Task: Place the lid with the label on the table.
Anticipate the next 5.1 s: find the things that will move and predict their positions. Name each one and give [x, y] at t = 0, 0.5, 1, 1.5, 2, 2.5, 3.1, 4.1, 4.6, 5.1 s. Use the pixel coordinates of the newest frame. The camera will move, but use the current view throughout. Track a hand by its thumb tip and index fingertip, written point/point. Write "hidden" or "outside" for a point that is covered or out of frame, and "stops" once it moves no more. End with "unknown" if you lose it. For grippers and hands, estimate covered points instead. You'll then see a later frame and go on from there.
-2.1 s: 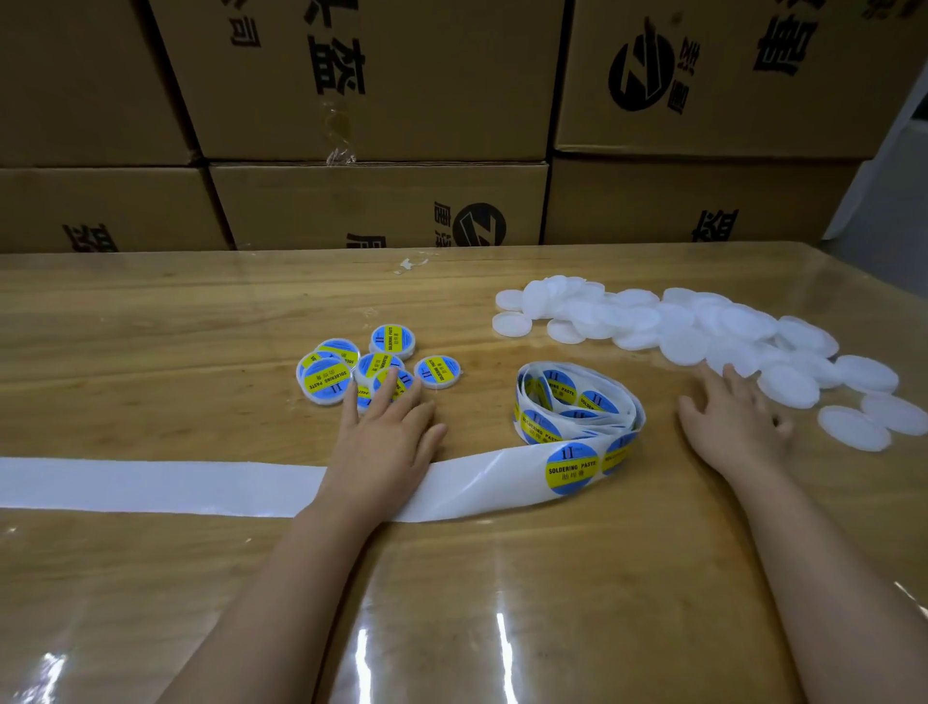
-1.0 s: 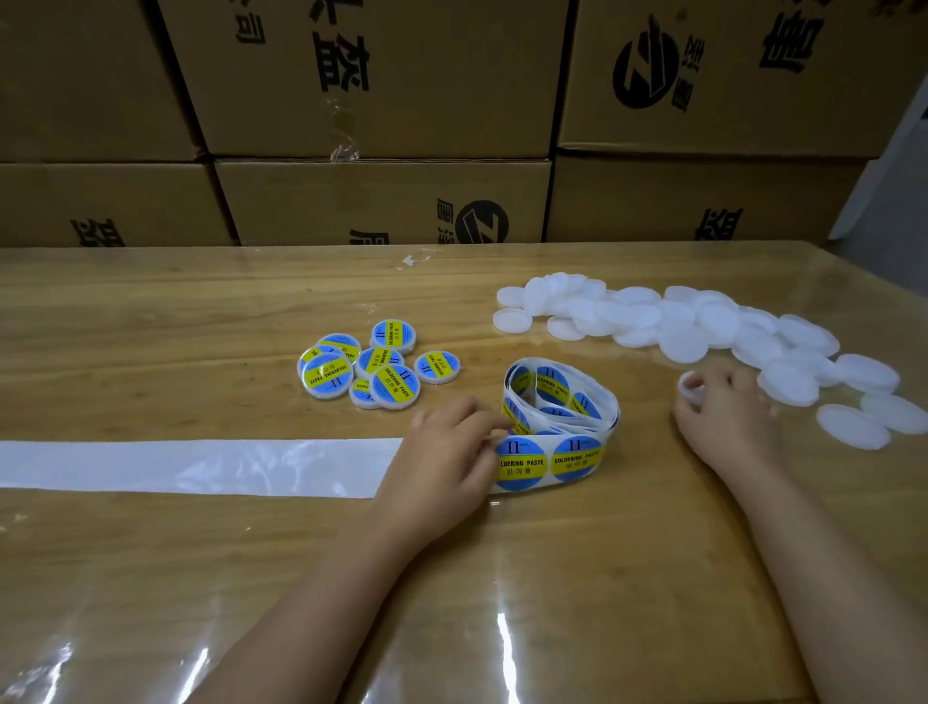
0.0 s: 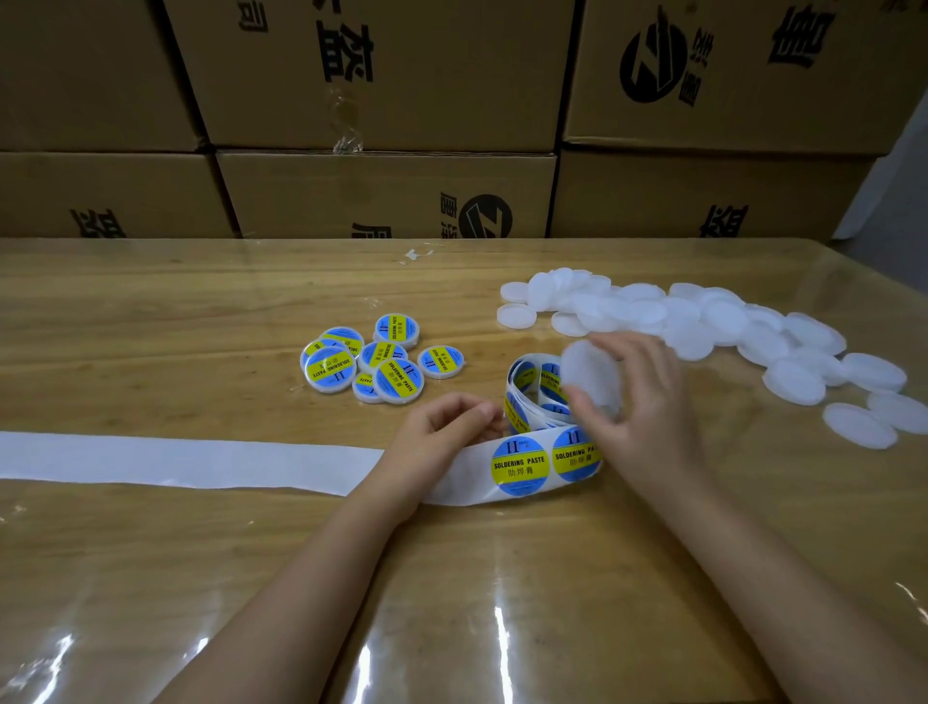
white round plastic lid: [592, 377] [494, 417] [496, 389] [485, 389] [491, 400] [491, 404] [490, 409] [454, 375] [493, 382] [514, 398]
roll of labels on white backing strip: [551, 421] [545, 418] [545, 418] [544, 411] [555, 395] [558, 394] [557, 392] [558, 415] stops
round blue and yellow label: [519, 466] [520, 469] [520, 469] [510, 470] [498, 478] [498, 480] [498, 482] [526, 414] [538, 385] [527, 403]
left hand: [494, 407]/[505, 415] [486, 398]/[507, 403] [488, 406]/[488, 396] [480, 398]/[471, 408] [493, 412]/[471, 432] [493, 417]/[477, 433] [494, 422]/[476, 436] [437, 374]/[445, 358] [482, 396]/[488, 386] [497, 405]/[511, 397]
right hand: [569, 380]/[590, 340] [514, 422]/[512, 373] [541, 403]/[523, 376] [523, 439]/[503, 417] [515, 465]/[485, 446] [514, 464]/[490, 456] [511, 461]/[493, 460] [558, 410]/[558, 409] [564, 381]/[567, 377] [549, 392]/[550, 388]

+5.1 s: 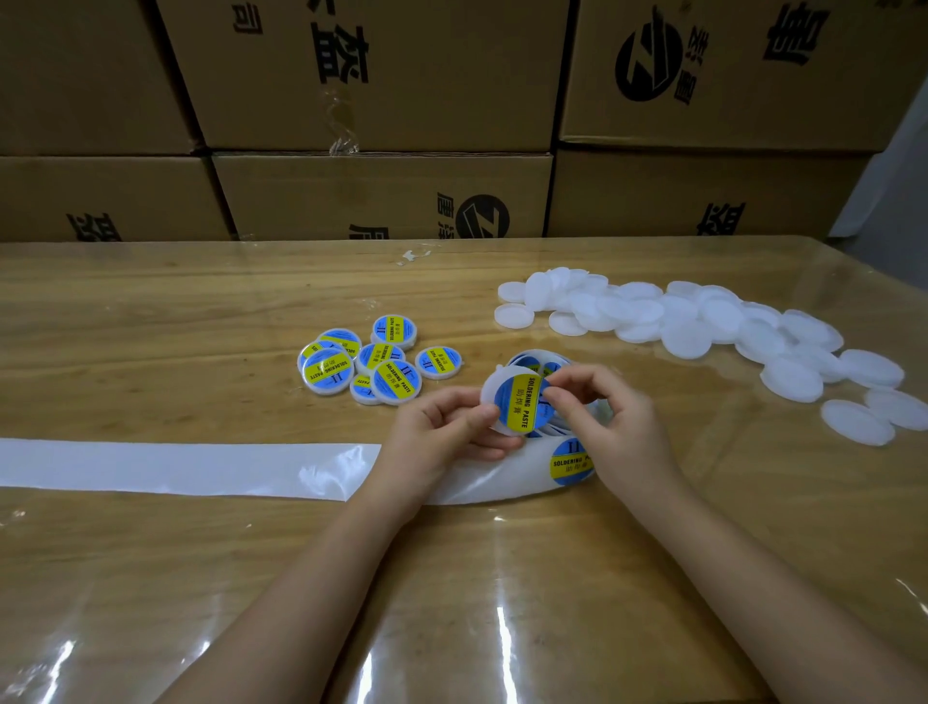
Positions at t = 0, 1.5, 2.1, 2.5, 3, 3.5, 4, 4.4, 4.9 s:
white round plastic lid: [510, 399] [515, 400] [496, 383] [498, 395] [509, 418] [481, 389] [495, 416] [501, 421] [495, 405]
round blue and yellow label: [523, 404] [518, 400] [496, 383] [498, 395] [509, 418] [481, 389] [495, 416] [501, 421] [495, 405]
left hand: [494, 406]/[508, 398] [493, 399]/[507, 403] [457, 382]/[482, 396] [459, 385]/[486, 399] [473, 388]/[500, 423] [443, 369]/[471, 396] [460, 378]/[493, 398] [466, 382]/[499, 407] [456, 372]/[486, 412]
right hand: [546, 393]/[547, 389] [589, 364]/[570, 362] [553, 396]/[522, 383] [516, 419]/[488, 404] [530, 396]/[504, 364] [519, 415]/[490, 398] [549, 387]/[519, 372] [545, 392]/[518, 372] [514, 423]/[485, 412]

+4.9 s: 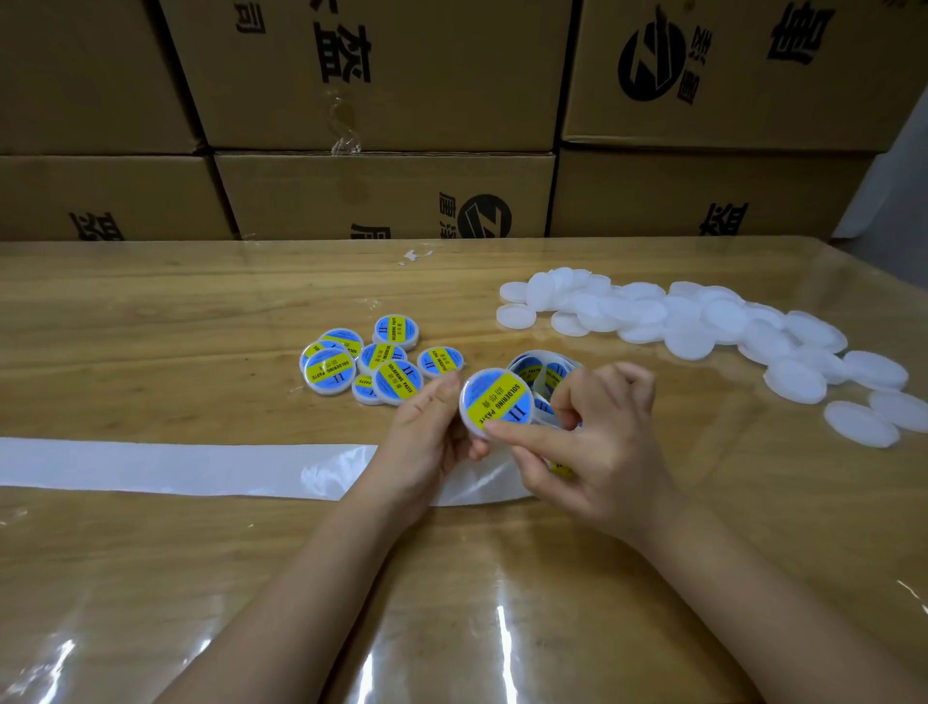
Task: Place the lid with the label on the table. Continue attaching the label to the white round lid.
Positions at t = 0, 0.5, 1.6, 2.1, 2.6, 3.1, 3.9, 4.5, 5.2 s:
white round plastic lid: [497, 405] [503, 414] [504, 425] [517, 415] [514, 414] [518, 409] [476, 384] [388, 386] [383, 368]
roll of labels on white backing strip: [545, 392] [545, 392] [545, 392] [545, 392] [545, 392] [545, 392] [545, 392] [545, 392] [566, 410]
round blue and yellow label: [497, 405] [503, 414] [504, 425] [517, 415] [514, 414] [518, 409] [476, 384] [388, 386] [383, 368]
left hand: [459, 372]/[489, 412] [467, 379]/[494, 417] [471, 380]/[497, 424] [507, 421]/[505, 414] [499, 403]/[505, 417] [512, 428]/[511, 412] [461, 378]/[476, 368] [384, 402]/[365, 364] [393, 408]/[388, 371]
right hand: [517, 423]/[488, 412] [538, 394]/[511, 371] [533, 405]/[505, 379] [536, 389]/[521, 373] [540, 392]/[518, 375] [520, 412]/[516, 373] [565, 385]/[567, 399] [622, 373]/[617, 375] [614, 380]/[607, 386]

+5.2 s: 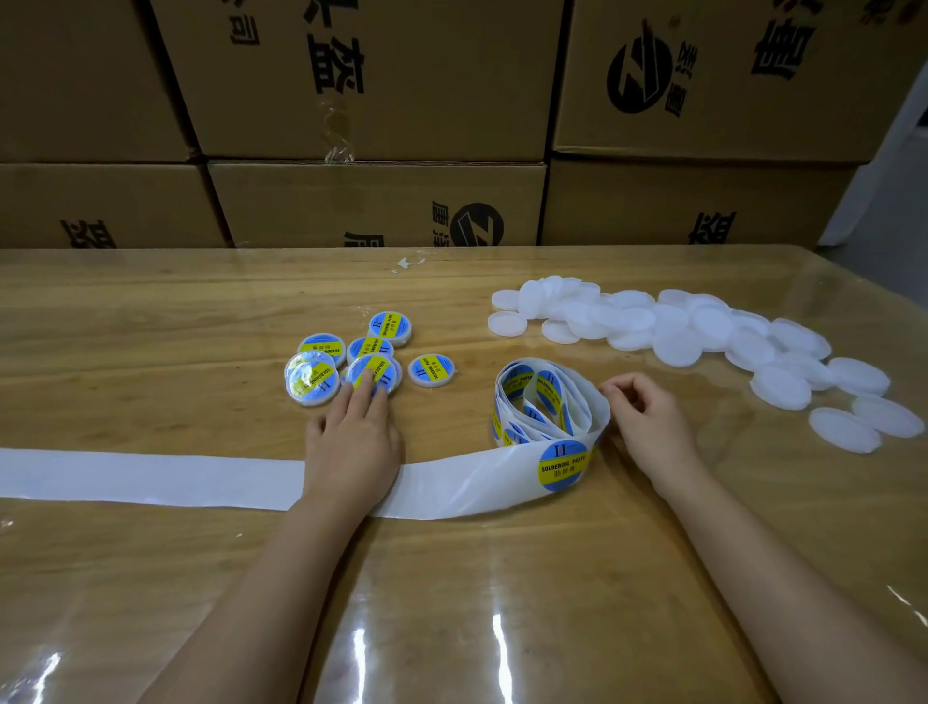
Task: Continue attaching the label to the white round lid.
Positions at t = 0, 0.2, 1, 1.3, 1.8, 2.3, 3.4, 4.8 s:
white round plastic lid: [780, 386] [780, 386] [787, 384] [727, 380] [597, 372] [547, 389] [554, 393] [517, 403]
white round plastic lid: hidden hidden hidden hidden hidden [565, 364] [464, 435] [464, 435]
roll of labels on white backing strip: [551, 418] [551, 417] [551, 417] [544, 418] [545, 422] [539, 428] [540, 439] [540, 439]
round blue and yellow label: [563, 464] [564, 465] [554, 464] [535, 463] [538, 473] stops
left hand: [384, 416]/[379, 379] [382, 415]/[373, 379] [481, 453]/[488, 457] [460, 438]/[469, 433] [507, 456]/[522, 424] [495, 433]/[493, 394] [492, 413]/[501, 394] [498, 430]/[507, 432]
right hand: [603, 387]/[596, 393] [602, 387]/[595, 394] [717, 401]/[743, 371] [704, 399]/[720, 381] [615, 366]/[611, 336] [572, 383]/[555, 342] [568, 391]/[545, 346] [530, 394]/[527, 373]

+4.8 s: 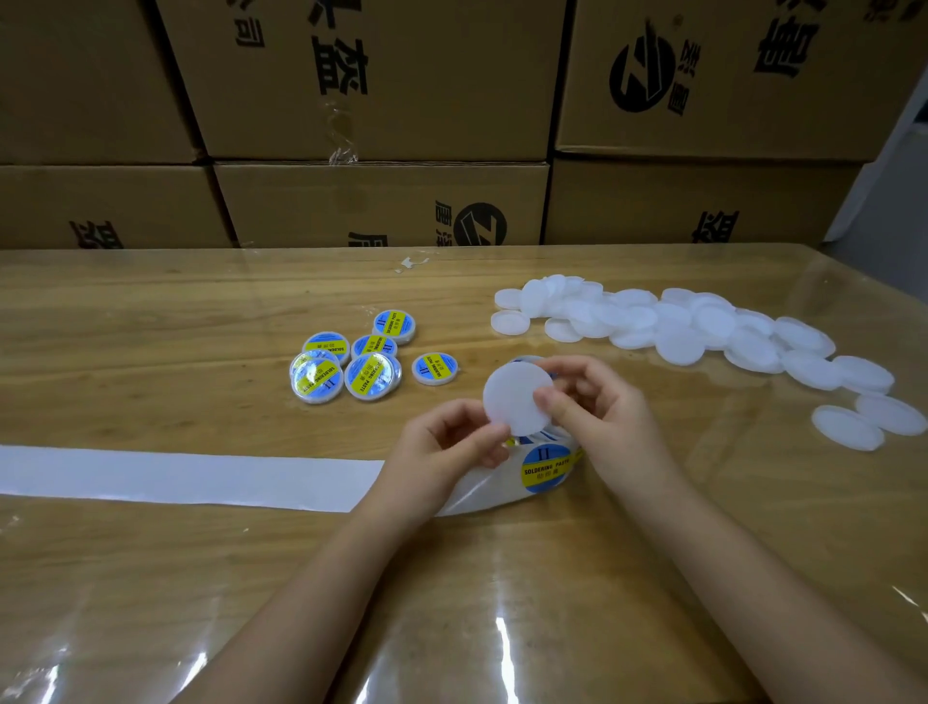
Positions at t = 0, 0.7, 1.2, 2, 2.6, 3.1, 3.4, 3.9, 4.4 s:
white round plastic lid: [519, 398] [501, 408] [498, 402] [490, 419] [463, 389] [501, 399] [508, 402] [511, 406] [518, 407]
roll of labels on white backing strip: [544, 441] [542, 416] [573, 412] [579, 410] [556, 441] stops
round blue and yellow label: [545, 467] [528, 467] [500, 469] [491, 489] [517, 400] [518, 402] [516, 406] [517, 409] [525, 409]
left hand: [501, 426]/[510, 429] [476, 415]/[473, 402] [475, 416]/[467, 409] [478, 432]/[473, 438] [445, 400]/[456, 386] [485, 419]/[500, 403] [489, 421]/[504, 407] [497, 425]/[507, 409] [510, 432]/[521, 420]
right hand: [533, 391]/[530, 370] [541, 444]/[536, 420] [520, 448]/[519, 447] [496, 463]/[491, 466] [545, 397]/[544, 397] [545, 396]/[542, 390] [540, 398]/[536, 391] [538, 399]/[536, 392] [537, 397]/[542, 397]

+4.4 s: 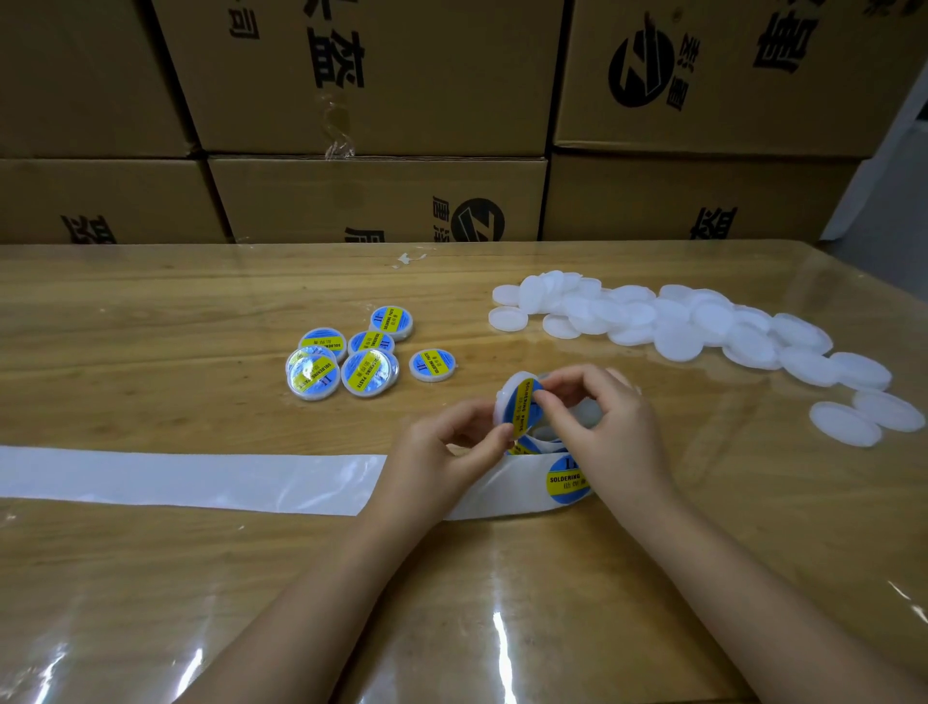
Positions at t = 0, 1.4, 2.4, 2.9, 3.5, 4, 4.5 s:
white round plastic lid: [516, 404] [498, 393] [481, 386] [511, 429] [474, 389] [504, 410] [517, 414]
round blue and yellow label: [523, 405] [500, 390] [481, 386] [511, 429] [474, 389] [504, 410] [517, 414]
left hand: [509, 428]/[520, 417] [465, 393]/[492, 405] [444, 375]/[480, 383] [479, 399]/[511, 420] [441, 373]/[476, 380] [470, 389]/[493, 414] [498, 412]/[506, 406]
right hand: [536, 394]/[541, 393] [514, 411]/[484, 399] [523, 403]/[498, 393] [535, 392]/[509, 377] [534, 399]/[509, 393] [509, 406]/[482, 386] [516, 391]/[516, 383]

